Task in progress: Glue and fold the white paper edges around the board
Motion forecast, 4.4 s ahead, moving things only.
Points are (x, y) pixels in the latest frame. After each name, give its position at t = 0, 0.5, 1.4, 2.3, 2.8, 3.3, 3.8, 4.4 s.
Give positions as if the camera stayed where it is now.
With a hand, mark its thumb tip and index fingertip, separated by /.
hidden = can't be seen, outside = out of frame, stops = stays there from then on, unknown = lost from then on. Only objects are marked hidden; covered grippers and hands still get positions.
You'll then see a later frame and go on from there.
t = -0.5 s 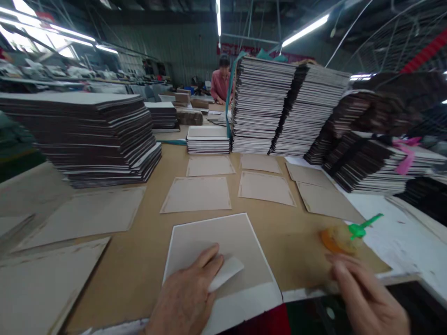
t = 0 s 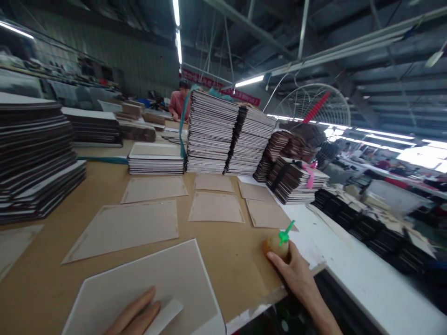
grey board with white paper edges: (146, 329) (143, 327) outside (150, 330) (150, 330) (148, 332) (147, 333) (151, 329)
glue bottle with green nozzle: (277, 247) (232, 262) (128, 263) (103, 264) (113, 257) (103, 259) (184, 234) (201, 231)
right hand: (271, 251)/(277, 242) (231, 275)/(231, 247) (130, 257)/(132, 252) (91, 257)/(100, 263) (95, 248)/(107, 254) (90, 251)/(102, 257) (180, 222)/(187, 232) (197, 218)/(202, 228)

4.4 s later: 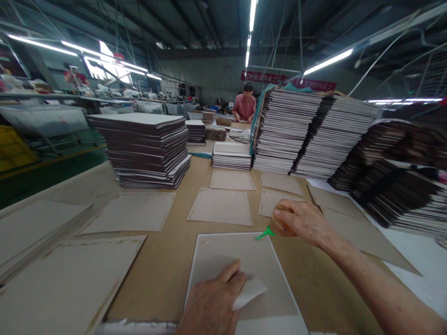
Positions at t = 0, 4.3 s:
grey board with white paper edges: (241, 287) (238, 269)
white bone folder: (249, 293) (191, 236)
left hand: (225, 317)/(246, 284) (206, 239)/(201, 246)
right hand: (278, 211)/(282, 222) (266, 239)/(269, 246)

